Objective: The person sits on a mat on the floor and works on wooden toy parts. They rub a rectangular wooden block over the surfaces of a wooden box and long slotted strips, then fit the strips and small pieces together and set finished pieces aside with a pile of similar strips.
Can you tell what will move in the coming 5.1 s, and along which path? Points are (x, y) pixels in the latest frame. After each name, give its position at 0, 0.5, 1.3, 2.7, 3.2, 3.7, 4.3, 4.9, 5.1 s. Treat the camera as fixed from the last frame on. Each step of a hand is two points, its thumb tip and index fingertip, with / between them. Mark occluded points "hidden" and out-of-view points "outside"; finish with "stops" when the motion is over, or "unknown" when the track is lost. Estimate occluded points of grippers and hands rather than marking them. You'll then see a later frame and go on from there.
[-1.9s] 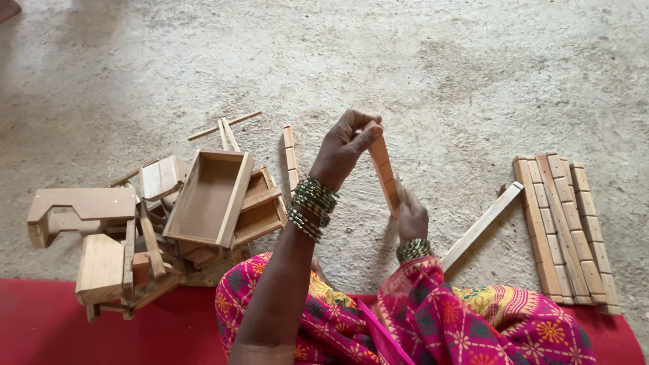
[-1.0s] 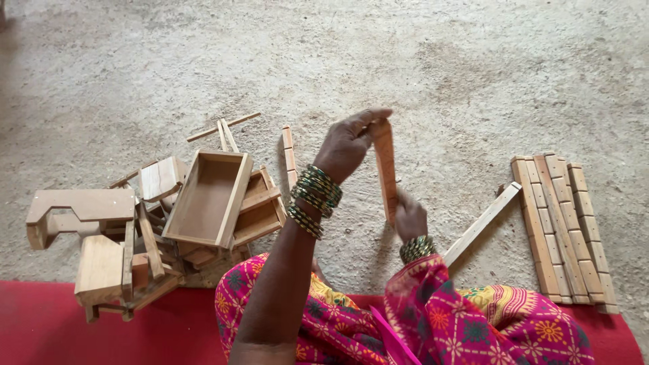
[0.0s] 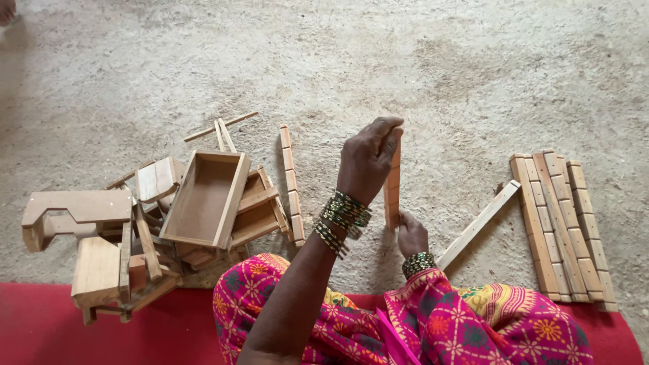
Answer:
reddish slotted wooden strip: (392, 178) (400, 184) (407, 186) (417, 183) (414, 182) (410, 184) (393, 183) stops
small sanding block: (402, 217) (419, 150) (426, 155) (423, 145) (417, 142) (411, 146) (402, 180) (396, 204) (398, 224)
left hand: (399, 132)/(400, 122) (405, 141)/(418, 119) (430, 151)/(436, 123) outside/(641, 363) outside (612, 325)/(609, 307) (404, 151)/(414, 125) (397, 136)/(385, 123) (397, 145)/(391, 134)
right hand: (403, 218)/(395, 206) (424, 173)/(427, 143) (404, 163)/(428, 138) (422, 152)/(437, 134) (416, 150)/(431, 134) (411, 153)/(425, 133) (391, 177)/(406, 151) (390, 213)/(402, 186) (399, 230)/(394, 219)

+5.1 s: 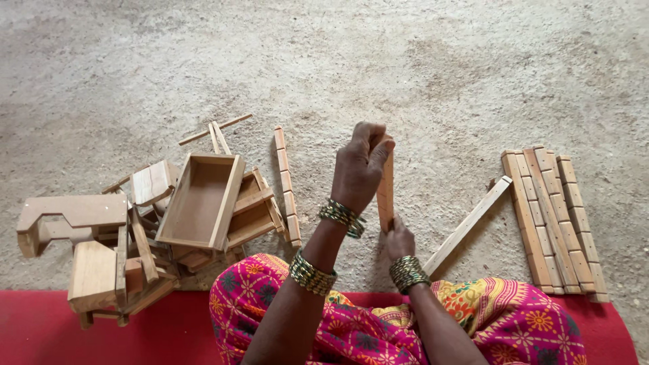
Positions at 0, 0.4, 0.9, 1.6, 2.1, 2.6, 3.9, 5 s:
reddish slotted wooden strip: (385, 185) (395, 184) (379, 187) (387, 191) (380, 195) (386, 196) (364, 197) (371, 209)
small sanding block: (394, 222) (413, 142) (391, 227) (399, 165) (386, 232) (400, 182) (407, 195) (337, 201)
left hand: (389, 143)/(383, 133) (401, 143)/(403, 127) (374, 147)/(377, 134) (393, 161)/(396, 142) (376, 167)/(389, 144) (391, 165)/(401, 143) (305, 185)/(308, 182) (319, 217)/(322, 202)
right hand: (395, 228)/(390, 218) (414, 165)/(418, 134) (389, 229)/(391, 209) (402, 185)/(404, 151) (382, 235)/(384, 216) (402, 197)/(395, 169) (409, 198)/(403, 187) (350, 205)/(331, 193)

